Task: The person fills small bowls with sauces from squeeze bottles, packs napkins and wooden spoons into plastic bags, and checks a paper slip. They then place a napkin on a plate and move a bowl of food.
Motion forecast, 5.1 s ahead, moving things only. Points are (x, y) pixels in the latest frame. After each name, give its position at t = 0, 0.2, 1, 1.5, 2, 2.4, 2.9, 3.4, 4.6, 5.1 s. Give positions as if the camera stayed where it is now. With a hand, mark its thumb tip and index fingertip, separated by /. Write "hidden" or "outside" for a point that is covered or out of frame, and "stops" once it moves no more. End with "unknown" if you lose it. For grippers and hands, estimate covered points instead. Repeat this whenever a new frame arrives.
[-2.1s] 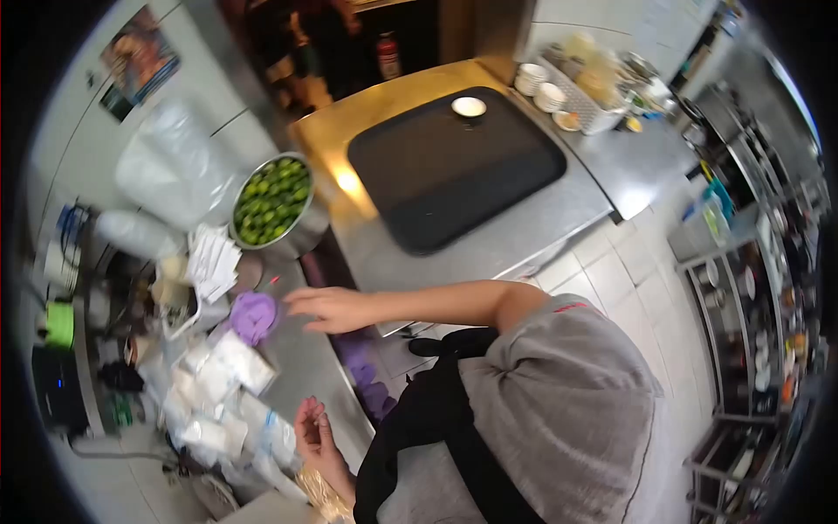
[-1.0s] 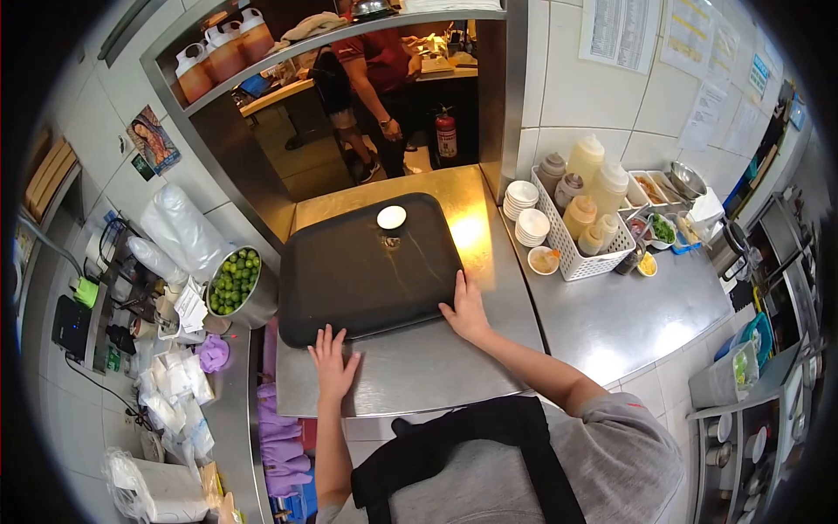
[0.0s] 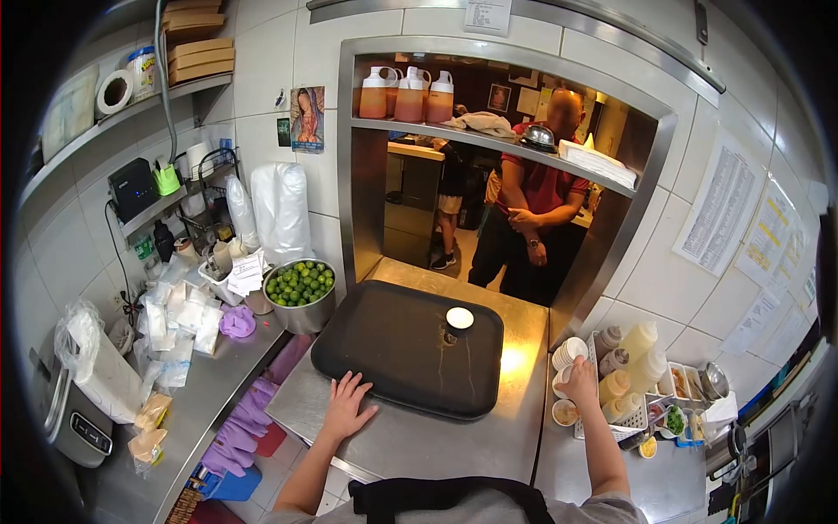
small white sauce bowl: (564, 380) (564, 380) (519, 379) (522, 376) (515, 417) (517, 420) (517, 420) (517, 420) (472, 442) (498, 458)
large squeeze bottle of light brown sauce: (647, 368) (647, 368) (647, 368) (647, 368) (647, 368) (647, 368) (647, 368) (647, 368) (647, 365) (745, 349)
right hand: (558, 385)/(577, 364) (559, 386)/(576, 363) (509, 380)/(518, 366) (514, 379)/(526, 358) (500, 417)/(520, 394) (540, 382)/(556, 363) (564, 389)/(565, 386) (553, 395)/(561, 386) (637, 366)/(669, 347) (751, 351)/(767, 342)

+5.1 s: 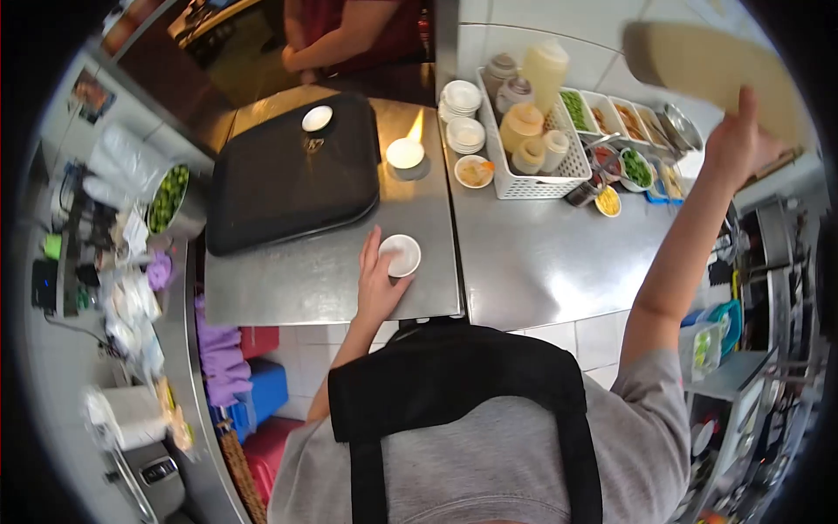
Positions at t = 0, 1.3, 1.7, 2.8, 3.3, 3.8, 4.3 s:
small white sauce bowl: (399, 255) (420, 252) (428, 249) (406, 225) stops
small white sauce bowl: (405, 153) (405, 153) (405, 153) (411, 152) (413, 186) (420, 258) (459, 268)
large squeeze bottle of light brown sauce: (714, 72) (519, 222) (522, 258) (561, 97) (552, 98) stops
squeeze bottle of dark sauce: (515, 96) (515, 96) (515, 96) (515, 96) (507, 96) (537, 63) (565, 259)
left hand: (407, 273)/(396, 247) (428, 272)/(411, 210) (439, 272)/(413, 205) (421, 170)/(404, 133) (427, 207)/(399, 151) (436, 281)/(413, 218) (467, 296)/(464, 227)
right hand: (727, 82)/(752, 80) (512, 240)/(483, 202) (515, 279)/(506, 232) (560, 100)/(594, 76) (502, 90)/(514, 72) (558, 56)/(580, 31) (571, 253)/(615, 230)

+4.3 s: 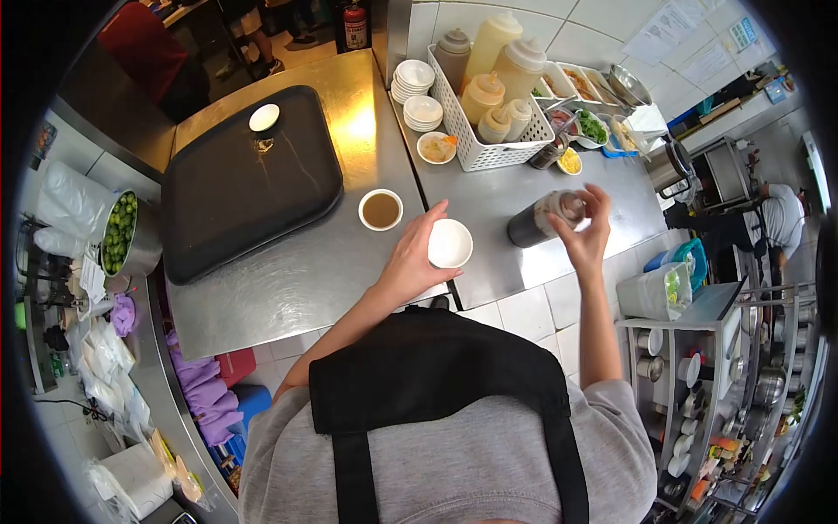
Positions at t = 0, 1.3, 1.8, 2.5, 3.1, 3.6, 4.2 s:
small white sauce bowl: (381, 210) (381, 210) (381, 210) (381, 210) (381, 210) (381, 210) (390, 175)
small white sauce bowl: (448, 244) (471, 225) (482, 222) (469, 217) (386, 145) (370, 137) (370, 137)
squeeze bottle of dark sauce: (546, 219) (567, 203) (563, 200) (553, 193) (511, 36) (455, 58) (466, 69)
left hand: (459, 271)/(445, 202) (461, 213)/(480, 215) (488, 249)/(481, 182) (481, 244)/(468, 174) (399, 164)/(376, 115) (391, 189)/(356, 136) (411, 188)/(367, 137)
right hand: (552, 212)/(590, 185) (557, 224)/(582, 177) (568, 203)/(530, 183) (562, 195)/(531, 171) (497, 48)/(533, 12) (455, 61)/(466, 28) (521, 53)/(533, 22)

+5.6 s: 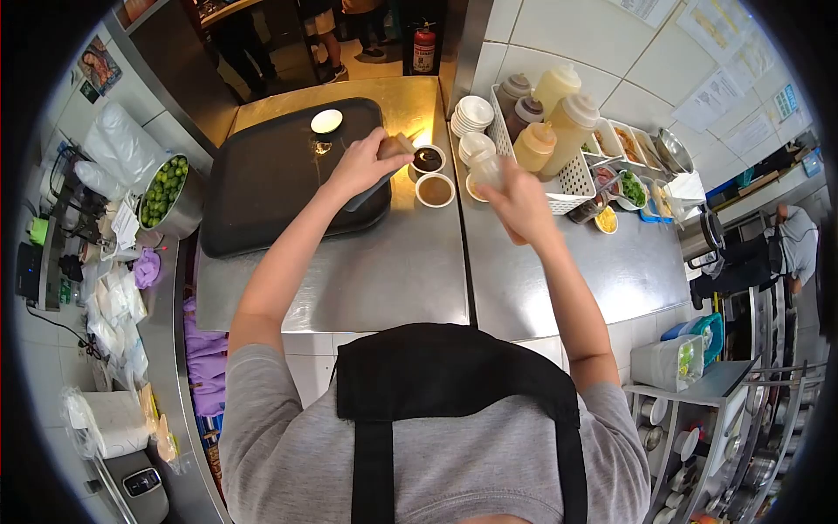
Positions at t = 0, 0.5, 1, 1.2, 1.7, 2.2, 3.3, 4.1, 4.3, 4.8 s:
small squeeze bottle with yellowish cap: (380, 164) (385, 165) (389, 166) (391, 149) (556, 139) (545, 173) stops
small squeeze bottle with whitish cap: (499, 190) (464, 176) (466, 175) (472, 184) (592, 154) (570, 170) stops
left hand: (413, 153)/(391, 142) (405, 177)/(382, 155) (405, 179)/(387, 153) (417, 155)/(392, 136) (569, 141)/(548, 108) (444, 228)/(424, 200) (168, 380)/(162, 368) (150, 270)/(146, 260) (154, 275)/(148, 263) (137, 285)/(124, 271)
right hand: (482, 187)/(503, 164) (456, 188)/(470, 174) (456, 187)/(470, 177) (456, 172)/(473, 161) (580, 159)/(612, 141) (566, 196)/(588, 176) (158, 315)/(155, 305) (157, 271)/(147, 251) (157, 273)/(144, 248) (150, 278)/(140, 252)

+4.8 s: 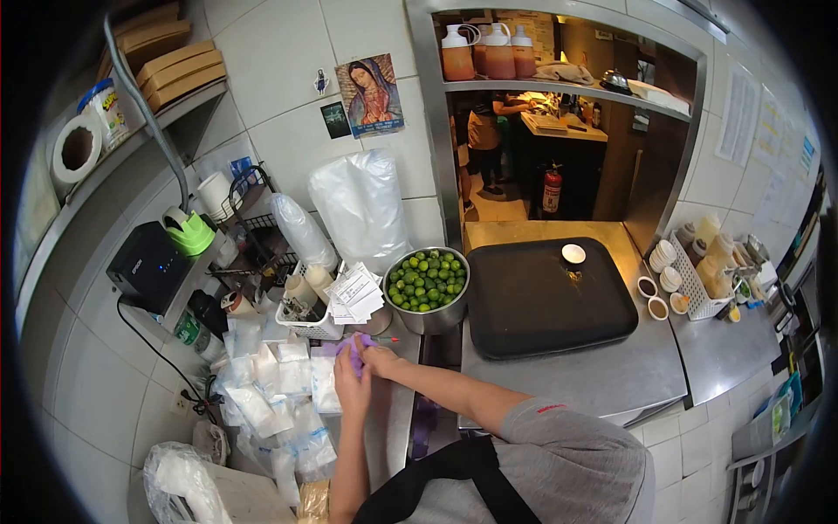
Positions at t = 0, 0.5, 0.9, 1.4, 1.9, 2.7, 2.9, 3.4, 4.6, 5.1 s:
plastic packet with napkin and wooden cutlery: (284, 478) (284, 478) (284, 478) (284, 478) (284, 478) (284, 489) (269, 470) (242, 352) (232, 362) (232, 362)
clear plastic bag: hidden hidden hidden hidden hidden hidden hidden hidden (315, 448) (332, 492)
left hand: (367, 368)/(351, 347) (390, 397)/(360, 370) (296, 420)/(263, 389) (373, 429)/(343, 364) (403, 461)/(380, 433) (344, 523)/(323, 519) outside/(321, 523) (342, 521)/(323, 516) (347, 483)/(343, 475) (355, 502)/(345, 498)
right hand: (366, 365)/(356, 333) (353, 397)/(337, 392) (342, 464)/(320, 418) (362, 448)/(329, 382) (347, 366)/(340, 348) (286, 471)/(276, 471) (267, 447)/(264, 448) (259, 355)/(247, 343) (331, 440)/(332, 437) (359, 359)/(356, 350)

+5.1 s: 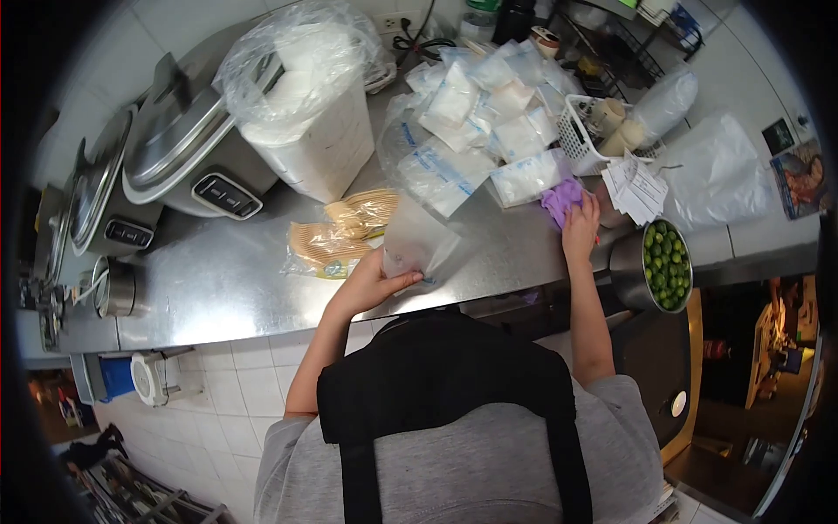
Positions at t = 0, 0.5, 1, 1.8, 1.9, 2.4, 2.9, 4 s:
clear plastic bag: (419, 241) (431, 268) (432, 240) (459, 149) (446, 132) (426, 182) (424, 196) (424, 196)
left hand: (419, 275)/(414, 257) (413, 288)/(413, 265) (423, 219)/(409, 205) (421, 144)/(432, 129) (403, 139)/(420, 121) (418, 236)/(433, 205) (399, 255)/(400, 233) (393, 258)/(391, 235)
right hand: (569, 209)/(576, 202) (425, 240)/(411, 226) (426, 226)/(444, 216) (498, 155)/(493, 140) (509, 151)/(502, 132) (445, 179)/(444, 156) (304, 50)/(301, 45) (301, 50)/(302, 50)

